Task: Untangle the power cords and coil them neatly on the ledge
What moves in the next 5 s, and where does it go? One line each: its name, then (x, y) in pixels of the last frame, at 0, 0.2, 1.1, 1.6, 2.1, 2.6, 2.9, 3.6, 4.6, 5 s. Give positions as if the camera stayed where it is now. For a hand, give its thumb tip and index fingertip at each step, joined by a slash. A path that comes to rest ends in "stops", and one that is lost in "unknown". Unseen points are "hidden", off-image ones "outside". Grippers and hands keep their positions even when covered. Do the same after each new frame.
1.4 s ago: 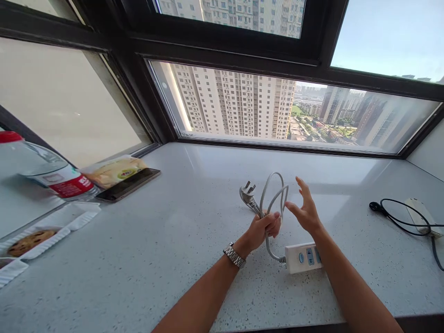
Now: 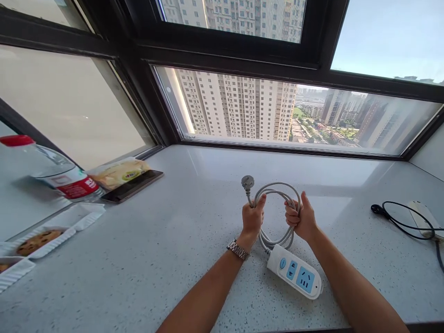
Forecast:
white power strip with grey cord: (293, 272) (290, 280) (285, 293) (281, 294) (264, 299) (270, 294) (273, 297) (280, 247) (298, 217) (283, 213)
left hand: (268, 195)/(257, 211) (269, 196)/(258, 213) (259, 194)/(258, 213) (257, 196)/(252, 214) unknown
right hand: (300, 191)/(286, 206) (298, 192)/(289, 213) (276, 204)/(271, 225) (255, 220)/(254, 227) (254, 215)/(260, 218) (269, 190)/(271, 205) (276, 192)/(277, 202) (283, 262)/(276, 226) (305, 224)/(295, 212) (288, 221)/(284, 209)

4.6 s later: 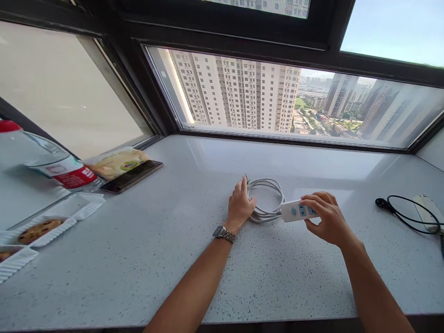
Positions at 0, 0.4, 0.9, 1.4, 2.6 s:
white power strip with grey cord: (300, 210) (285, 205) (274, 203) (271, 192) (312, 193)
left hand: (253, 196)/(246, 176) (250, 190)/(243, 177) (272, 202)/(267, 187) (270, 199)/(261, 184) (259, 190)/(262, 196)
right hand: (307, 216)/(297, 205) (290, 213)/(286, 201) (279, 209)/(279, 195) (282, 205)/(287, 191) (285, 210)/(276, 204)

